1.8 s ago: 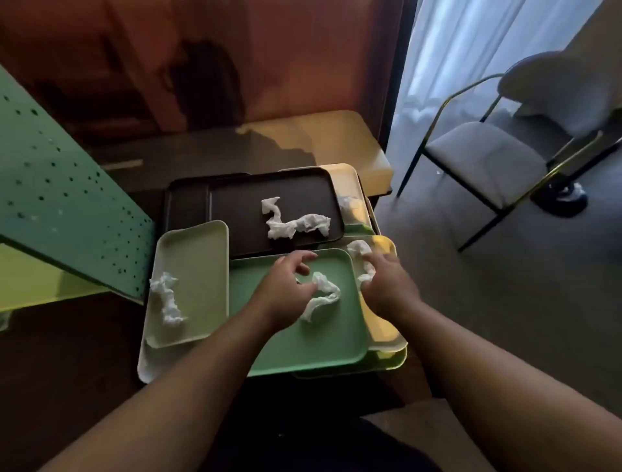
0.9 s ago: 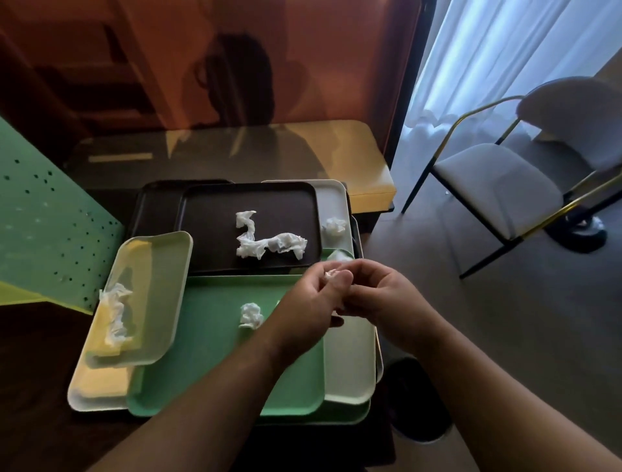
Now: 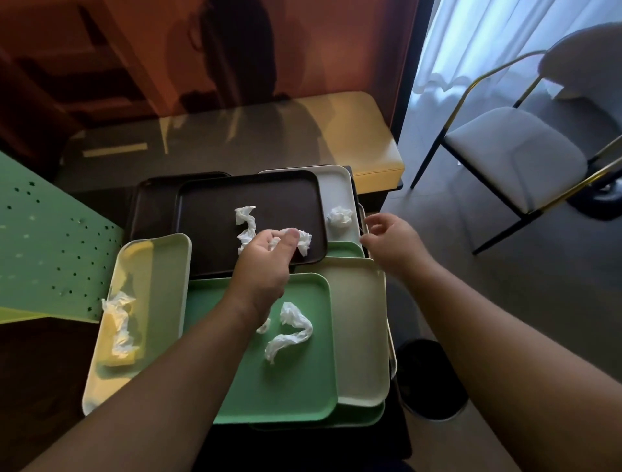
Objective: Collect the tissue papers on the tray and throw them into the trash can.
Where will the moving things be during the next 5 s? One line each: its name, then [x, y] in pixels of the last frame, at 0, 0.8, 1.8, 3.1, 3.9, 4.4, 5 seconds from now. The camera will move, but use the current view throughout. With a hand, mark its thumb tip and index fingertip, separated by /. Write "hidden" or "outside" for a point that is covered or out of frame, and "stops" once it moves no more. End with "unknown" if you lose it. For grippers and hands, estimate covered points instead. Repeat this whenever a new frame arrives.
small white tissue ball: [339, 216] hidden [217, 232] hidden hidden hidden hidden
long L-shaped white tissue: [249, 227] [249, 227] [228, 231] hidden hidden hidden hidden
curved twisted white tissue: [294, 332] [294, 332] [294, 332] [250, 297] hidden hidden hidden
long twisted white tissue: [120, 323] [120, 323] [120, 323] [120, 323] [119, 312] [119, 305] [98, 314]
left hand: [290, 228]/[294, 245] [281, 211]/[297, 229] [188, 235]/[193, 211] [242, 271]/[242, 282] [126, 294]/[143, 292] [60, 350]/[57, 349] [90, 338]/[91, 316]
right hand: [364, 237]/[366, 220] [298, 250]/[284, 248] [230, 237]/[230, 208] [265, 297]/[262, 295] [132, 306]/[123, 272] [122, 328]/[128, 334] [101, 322]/[106, 315]

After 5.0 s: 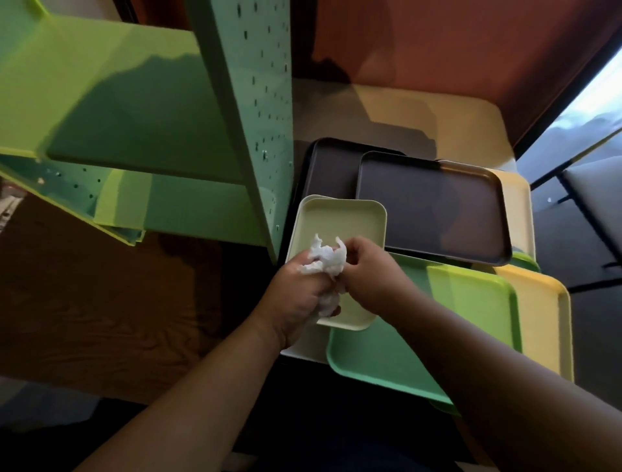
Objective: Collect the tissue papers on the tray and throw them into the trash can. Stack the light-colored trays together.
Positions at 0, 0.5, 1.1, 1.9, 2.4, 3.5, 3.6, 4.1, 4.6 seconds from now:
long twisted white tissue: [327, 258] [449, 282] [536, 369] outside hidden hidden hidden hidden hidden
small beige tray: [540, 316] [540, 316] [540, 316] [540, 316] [540, 316] [547, 317] [544, 319] [614, 331] [417, 226]
left hand: [340, 281]/[349, 261] [480, 263]/[487, 275] outside outside outside [621, 384]/[587, 354] [610, 383]/[594, 366] [586, 349]/[566, 324] [380, 246]/[358, 226]
right hand: [329, 267]/[331, 262] [469, 299]/[472, 239] outside outside outside [564, 340]/[554, 335] [561, 339]/[557, 344] outside [478, 222]/[470, 224]

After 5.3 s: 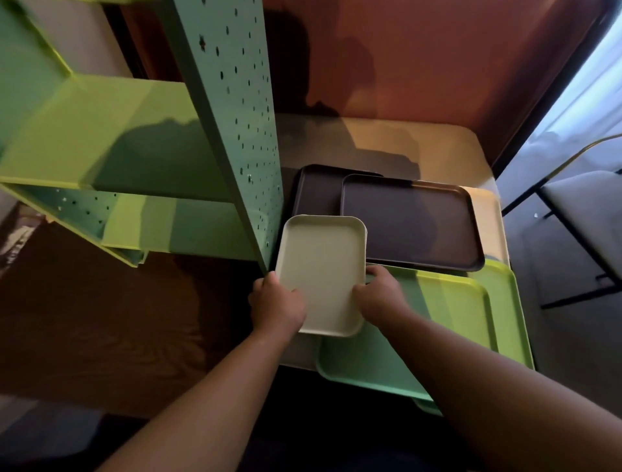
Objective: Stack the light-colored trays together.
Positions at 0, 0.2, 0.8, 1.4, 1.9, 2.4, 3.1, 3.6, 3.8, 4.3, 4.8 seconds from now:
small beige tray: [322, 274] [326, 275] [397, 326] [402, 335] [432, 250] [411, 222] [418, 224] [451, 266] [460, 293] [472, 328] [471, 337]
green tray: [408, 336] [408, 336] [408, 336] [398, 326] [422, 251] [405, 224] [409, 227] [439, 265] [451, 287] [462, 316] [461, 325]
dark brown tray: [411, 223] [411, 223] [411, 223] [411, 223] [411, 223] hidden hidden [499, 335] [483, 382] hidden hidden
green tray: [503, 316] [503, 316] [503, 316] [503, 316] [503, 316] [503, 316] [503, 316] [503, 316] [503, 316] [503, 316] [545, 397]
left hand: [293, 292]/[279, 281] [296, 292]/[279, 275] [332, 293]/[331, 293] [343, 312]/[318, 302] [380, 230]/[345, 224] [371, 198]/[348, 198] [365, 188]/[341, 182] [370, 220]/[386, 229] [390, 223]/[398, 232] [437, 268]/[412, 272] [422, 293]/[398, 275]
right hand: [359, 286]/[362, 270] [361, 282]/[364, 272] [442, 286]/[443, 278] [459, 322]/[477, 312] [486, 232]/[491, 228] [456, 215]/[475, 210] [473, 223]/[481, 227] [520, 299]/[505, 297] [540, 291]/[521, 299] [529, 318]/[513, 329] [524, 332]/[519, 324]

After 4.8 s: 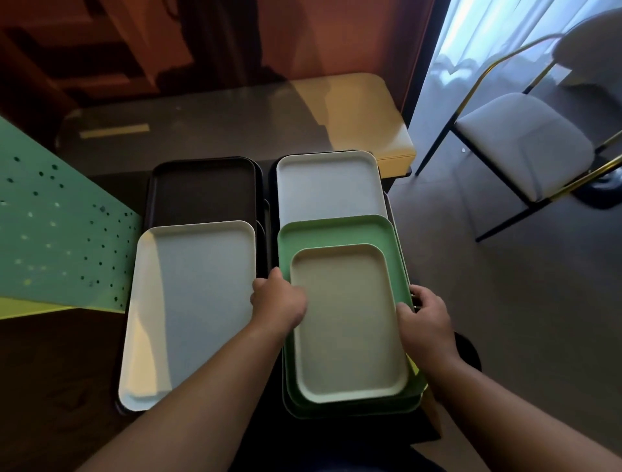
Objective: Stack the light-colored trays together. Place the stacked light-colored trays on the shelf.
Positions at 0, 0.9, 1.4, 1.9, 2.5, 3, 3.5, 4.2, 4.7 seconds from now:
small beige tray: [347, 321] [333, 225] [330, 230] [331, 211] [340, 224] [346, 233] [256, 256] [191, 336] [186, 334]
green tray: [347, 307] [335, 212] [334, 216] [339, 186] [357, 177] [355, 186] [248, 150] [182, 244] [179, 241]
dark brown tray: hidden hidden hidden hidden [359, 149] [356, 162] hidden hidden hidden
green tray: [353, 409] [346, 281] [342, 275] [351, 229] [371, 122] [371, 147] hidden hidden hidden
white tray: [328, 187] hidden hidden hidden [361, 123] [357, 147] hidden hidden hidden
left hand: [291, 288]/[273, 270] [305, 201]/[284, 202] [307, 216]/[276, 195] [304, 202]/[289, 185] [302, 221]/[300, 169] [308, 231]/[288, 188] [218, 232]/[208, 232] [144, 319]/[135, 312] [133, 327]/[116, 305]
right hand: [397, 304]/[397, 293] [386, 220]/[371, 204] [381, 220]/[383, 203] [375, 185]/[394, 181] [383, 227]/[411, 191] [387, 232]/[409, 205] [300, 217]/[319, 214] [221, 293]/[255, 292] [221, 294]/[257, 291]

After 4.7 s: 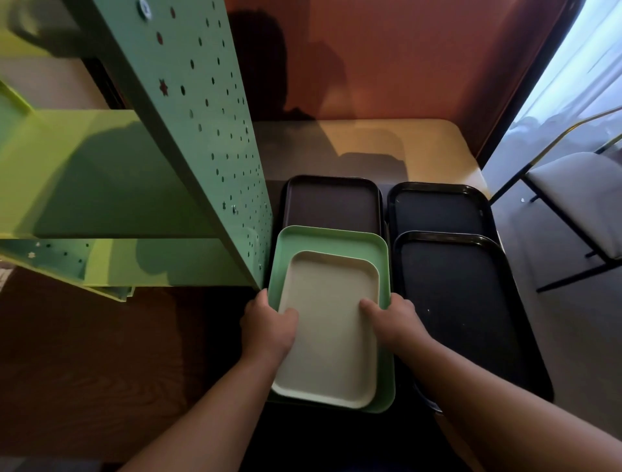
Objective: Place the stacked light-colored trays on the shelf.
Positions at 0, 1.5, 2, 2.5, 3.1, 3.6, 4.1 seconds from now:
small beige tray: [327, 327] [349, 247] [347, 250] [372, 239] [530, 269] [546, 292] [533, 304]
small pale beige tray: hidden hidden hidden hidden [516, 226] [529, 261] hidden
green tray: [332, 242] [352, 178] [345, 182] [379, 151] [556, 206] [564, 255] [552, 272]
dark brown tray: hidden hidden hidden hidden hidden [533, 239] [526, 252]
green tray: hidden hidden hidden hidden hidden [534, 233] [527, 242]
white tray: hidden hidden hidden hidden [529, 179] [535, 225] [525, 233]
white tray: hidden hidden hidden hidden [506, 170] [505, 216] [499, 222]
dark brown tray: [332, 203] [290, 201] [286, 202] [369, 184] [512, 153] [516, 198] [503, 214]
left hand: [293, 311]/[265, 291] [323, 233]/[319, 242] [318, 237]/[315, 244] [343, 214]/[309, 220] [463, 267]/[473, 228] [485, 290]/[461, 248] [491, 296]/[455, 255]
right hand: [362, 295]/[382, 299] [376, 225]/[378, 239] [373, 224]/[376, 239] [406, 218]/[404, 228] [557, 260]/[556, 236] [562, 288]/[568, 259] [546, 301]/[553, 275]

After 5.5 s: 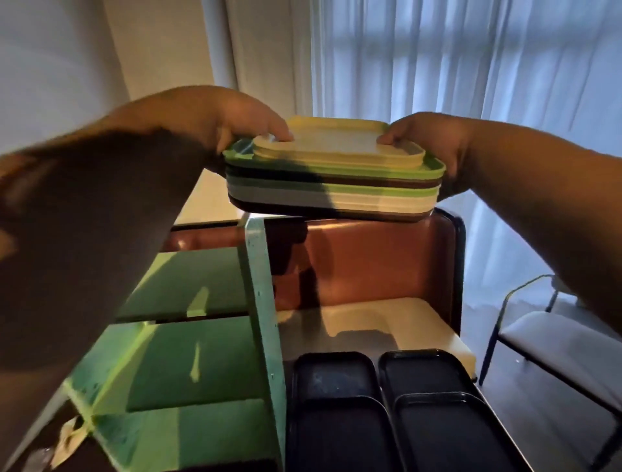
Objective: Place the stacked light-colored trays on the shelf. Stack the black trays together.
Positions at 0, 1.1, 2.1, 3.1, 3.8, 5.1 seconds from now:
small beige tray: [337, 142] [130, 222] [140, 246] hidden hidden hidden
green tray: [335, 170] [113, 246] [76, 283] hidden hidden hidden
dark brown tray: [335, 180] [164, 251] hidden hidden hidden hidden
green tray: [335, 190] [165, 257] hidden hidden hidden hidden
white tray: [333, 198] [165, 263] hidden hidden hidden hidden
white tray: [333, 205] [166, 270] hidden hidden hidden hidden
dark brown tray: [332, 214] [167, 279] hidden hidden hidden hidden
large black tray: [457, 433] [457, 433] [457, 433] outside [455, 425] [448, 426]
large black tray: [425, 373] [425, 373] [425, 373] [425, 373] [425, 373] [417, 344]
left hand: [295, 150]/[282, 167] [101, 217]/[104, 226] [336, 177]/[345, 175] outside/[408, 465] [411, 418]/[391, 414] [397, 411]/[388, 414]
right hand: [380, 152]/[383, 159] [207, 215]/[217, 216] [357, 216]/[349, 208] [521, 469]/[529, 468] [489, 406]/[488, 413] [485, 409]/[481, 417]

